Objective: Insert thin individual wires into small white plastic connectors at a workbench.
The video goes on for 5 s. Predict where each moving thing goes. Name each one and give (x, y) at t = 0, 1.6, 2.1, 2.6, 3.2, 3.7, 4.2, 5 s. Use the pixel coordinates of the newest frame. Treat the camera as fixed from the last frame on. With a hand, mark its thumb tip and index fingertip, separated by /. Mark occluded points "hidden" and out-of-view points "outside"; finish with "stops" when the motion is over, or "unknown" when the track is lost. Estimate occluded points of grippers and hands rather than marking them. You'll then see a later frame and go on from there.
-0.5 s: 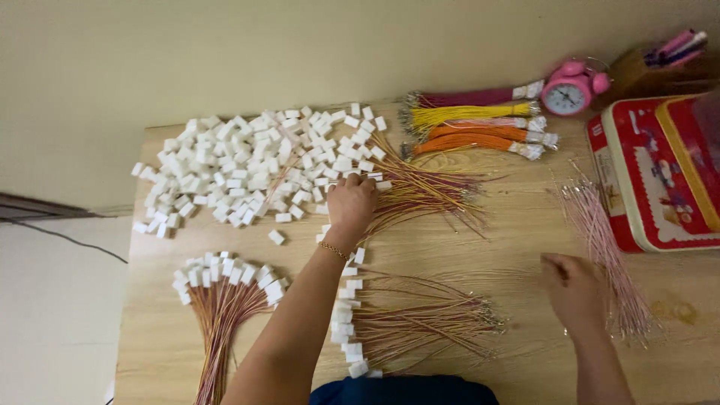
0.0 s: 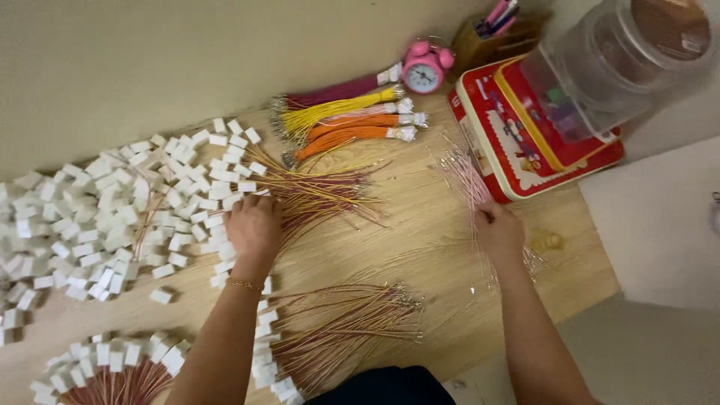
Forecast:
white plastic connector with attached wires: hidden (233, 176) (201, 254) (184, 289) (202, 289) (207, 288) (220, 287) (242, 282)
thin pink wire: hidden hidden (272, 277) (230, 312) (239, 311) (242, 315) (248, 316) (272, 299)
left hand: (281, 205)/(273, 205) (238, 187)/(232, 157) (194, 265)/(200, 235) (174, 299)/(174, 259) (183, 296)/(191, 266) (190, 298)/(197, 265) (203, 299)/(213, 260) (229, 291)/(238, 258)
right hand: (479, 215)/(480, 209) (630, 104)/(575, 93) (290, 289)/(281, 264) (258, 321)/(256, 299) (273, 312)/(263, 306) (278, 302)/(272, 320) (271, 313)/(267, 320) (283, 297)/(289, 300)

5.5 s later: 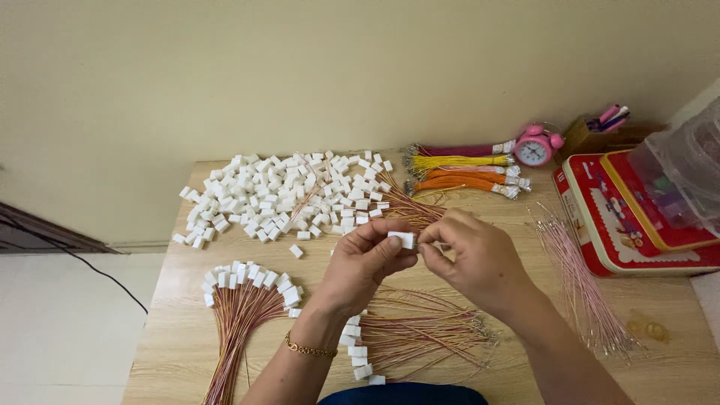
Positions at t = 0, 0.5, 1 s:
white plastic connector with attached wires: (402, 240) (354, 299) hidden
thin pink wire: (421, 245) (402, 298) hidden
left hand: (396, 240)/(402, 225) (354, 302)/(356, 294) (345, 322)/(345, 307)
right hand: (426, 246)/(427, 246) (424, 304)/(422, 303) (413, 357)/(412, 307)

